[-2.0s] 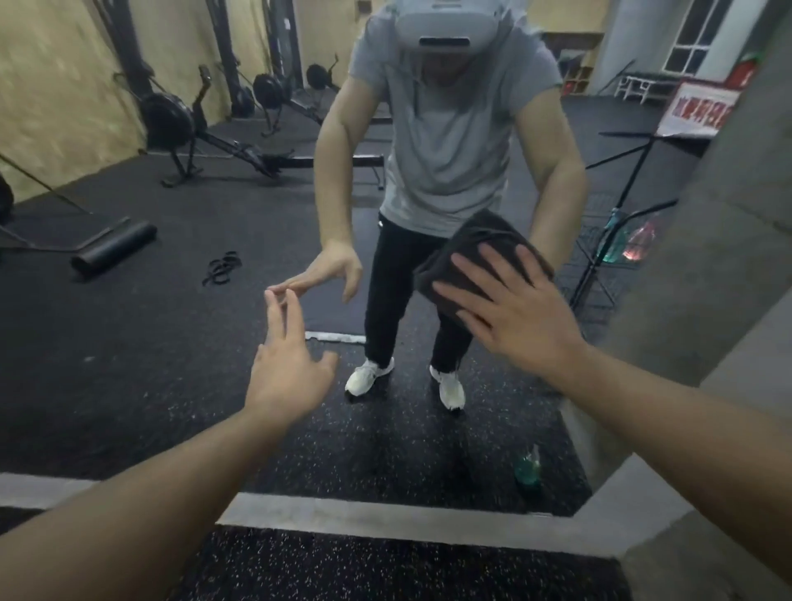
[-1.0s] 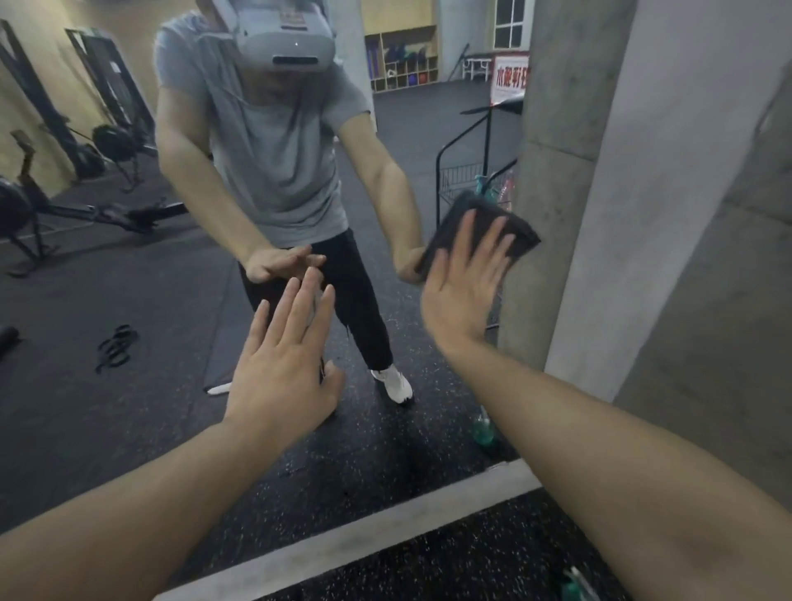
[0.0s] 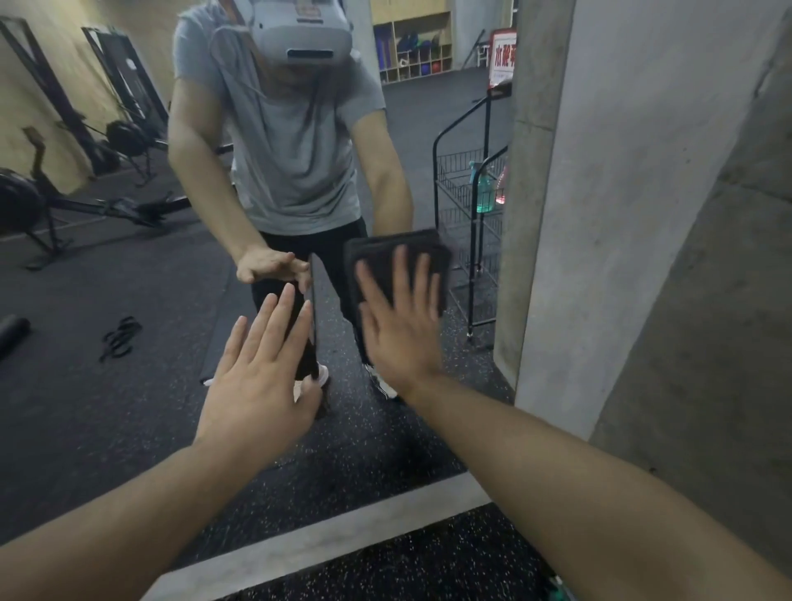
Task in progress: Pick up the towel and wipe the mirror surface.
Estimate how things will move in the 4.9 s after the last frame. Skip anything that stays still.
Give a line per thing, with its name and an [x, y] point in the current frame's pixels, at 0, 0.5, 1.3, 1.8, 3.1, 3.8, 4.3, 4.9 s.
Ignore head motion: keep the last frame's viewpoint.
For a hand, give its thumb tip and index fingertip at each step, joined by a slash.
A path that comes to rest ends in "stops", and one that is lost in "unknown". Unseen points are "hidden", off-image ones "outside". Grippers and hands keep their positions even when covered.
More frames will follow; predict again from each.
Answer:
dark gray folded towel: [397, 274] [467, 258] [259, 271] [287, 336] [435, 294] [468, 225] [416, 217] [498, 310]
left hand: [311, 376]/[303, 299] [250, 408]/[244, 331] [142, 432]/[93, 370] [157, 428]/[95, 384] [207, 418]/[148, 371] [312, 397]/[298, 340] [344, 393]/[334, 337] [377, 394]/[378, 339]
right hand: [366, 303]/[367, 257] [439, 251]/[462, 227] [244, 294]/[227, 250] [279, 356]/[253, 328] [415, 300]/[430, 259] [439, 226]/[462, 180] [388, 238]/[385, 180] [475, 316]/[492, 279]

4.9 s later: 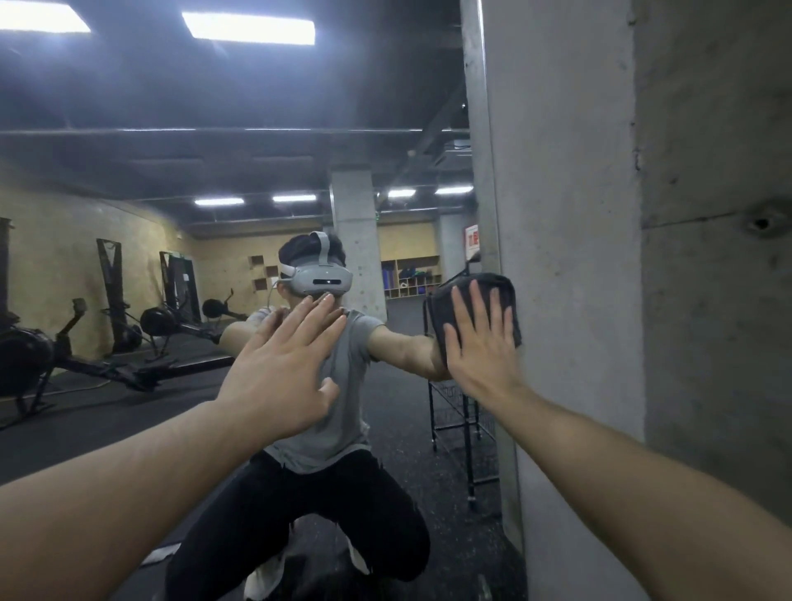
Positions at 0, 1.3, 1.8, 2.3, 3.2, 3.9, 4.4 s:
dark gray folded towel: [473, 317] [395, 353] [440, 380] [284, 404] [202, 457] [229, 483] [158, 520]
left hand: [340, 368]/[347, 295] [341, 416]/[348, 348] [284, 458]/[298, 386] [111, 498]/[107, 413] [51, 529]/[32, 447] [65, 570]/[44, 485] outside
right hand: [451, 326]/[463, 285] [370, 386]/[358, 346] [412, 386]/[428, 348] [262, 439]/[247, 398] [189, 493]/[159, 460] [217, 523]/[185, 495] [134, 559]/[101, 526]

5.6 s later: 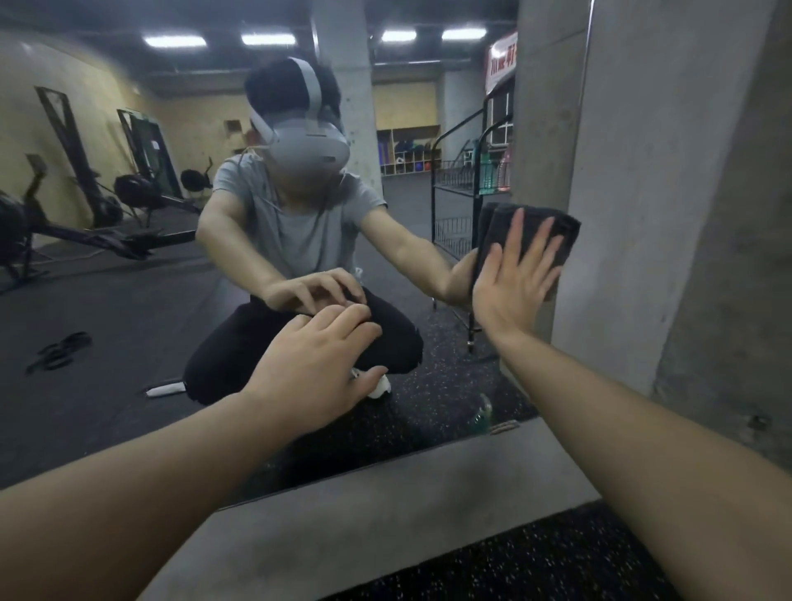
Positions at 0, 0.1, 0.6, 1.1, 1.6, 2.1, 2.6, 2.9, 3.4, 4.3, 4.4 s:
dark gray folded towel: [523, 248] [498, 256] [540, 253] [351, 300] [232, 304] [266, 381] [175, 396] [209, 376] [243, 456] [366, 387] [376, 380]
left hand: [379, 370]/[368, 336] [383, 366]/[373, 334] [412, 362]/[400, 330] [297, 409]/[292, 373] [141, 437]/[105, 366] [153, 447]/[119, 372] [126, 482]/[91, 405] [123, 490]/[95, 414] [144, 522]/[123, 447] [201, 504]/[210, 429] [206, 497]/[221, 421]
right hand: [497, 247]/[525, 214] [463, 257]/[492, 220] [512, 255]/[534, 220] [327, 338]/[311, 297] [227, 341]/[189, 311] [270, 415]/[226, 401] [185, 428]/[132, 412] [215, 404]/[174, 383] [255, 486]/[214, 475] [352, 415]/[342, 381] [353, 396]/[364, 358]

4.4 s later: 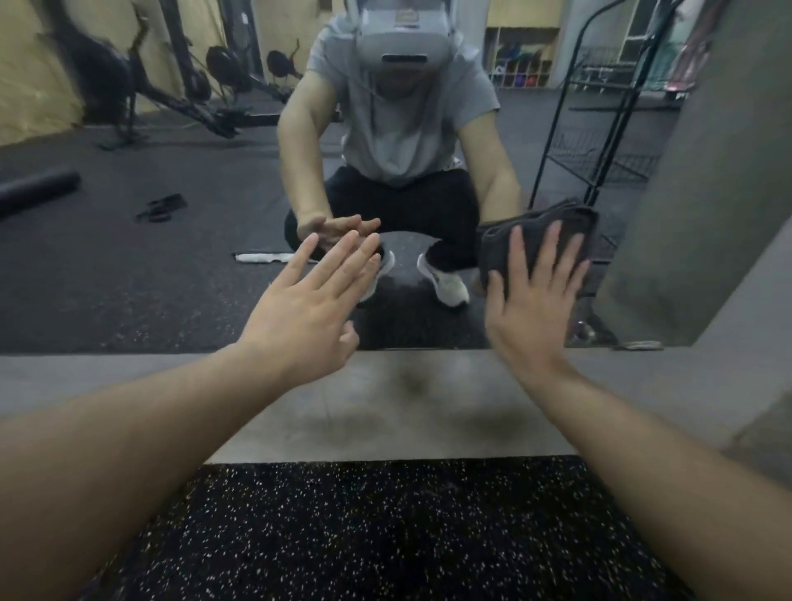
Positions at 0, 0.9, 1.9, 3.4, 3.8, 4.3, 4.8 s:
dark gray folded towel: [536, 250] [561, 261] [676, 306] [451, 321] [486, 326] [403, 306] [377, 242]
left hand: [350, 321]/[370, 251] [503, 284]/[538, 226] [553, 305]/[585, 247] [344, 327]/[370, 260] [323, 341]/[347, 274] [287, 350]/[306, 283] [243, 322]/[278, 254]
right hand: [501, 265]/[528, 222] [514, 276]/[548, 238] [674, 295]/[706, 302] [424, 353]/[436, 310] [478, 364]/[456, 334] [400, 352]/[375, 319] [366, 297]/[336, 260]

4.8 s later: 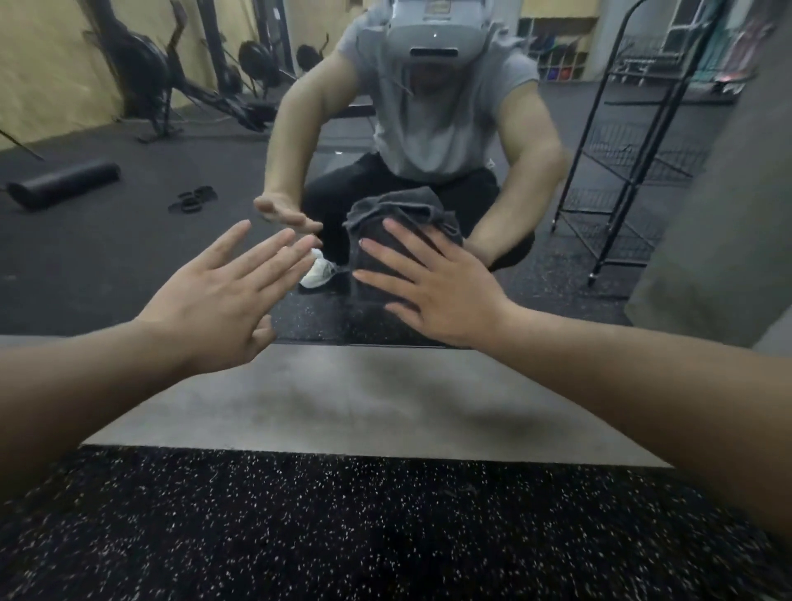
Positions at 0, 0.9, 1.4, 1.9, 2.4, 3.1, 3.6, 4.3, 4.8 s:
dark gray folded towel: [403, 238] [422, 147] [425, 151] [245, 151] [312, 77] outside outside outside outside
left hand: [267, 314]/[304, 248] [153, 255]/[196, 189] [155, 243]/[201, 181] [52, 199]/[84, 126] outside/[40, 102] outside outside outside outside
right hand: [390, 294]/[361, 255] [388, 183]/[403, 121] [390, 182]/[407, 122] [215, 184]/[214, 123] [278, 61]/[335, 16] outside outside outside [3, 13]/outside

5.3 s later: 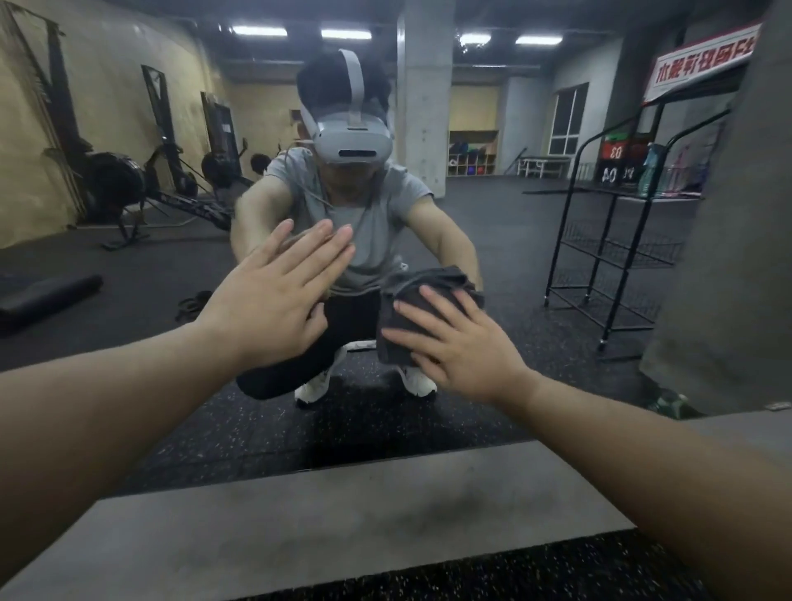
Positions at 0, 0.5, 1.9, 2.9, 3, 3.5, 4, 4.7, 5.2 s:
dark gray folded towel: [428, 315] [400, 339] [517, 393] [464, 437] [456, 438] [467, 433] [473, 217] [578, 124] [412, 77]
left hand: [320, 302]/[342, 241] [319, 310]/[335, 240] [350, 398]/[366, 346] [372, 411]/[395, 361] [373, 417]/[400, 367] [349, 409]/[380, 352] [320, 316]/[341, 251] [328, 172]/[312, 84] [319, 154]/[309, 73]
right hand: [413, 345]/[387, 317] [388, 373]/[360, 347] [492, 395]/[517, 371] [434, 442]/[469, 415] [420, 446]/[451, 414] [437, 432]/[477, 413] [439, 243]/[452, 196] [543, 140]/[578, 82] [394, 126]/[373, 63]

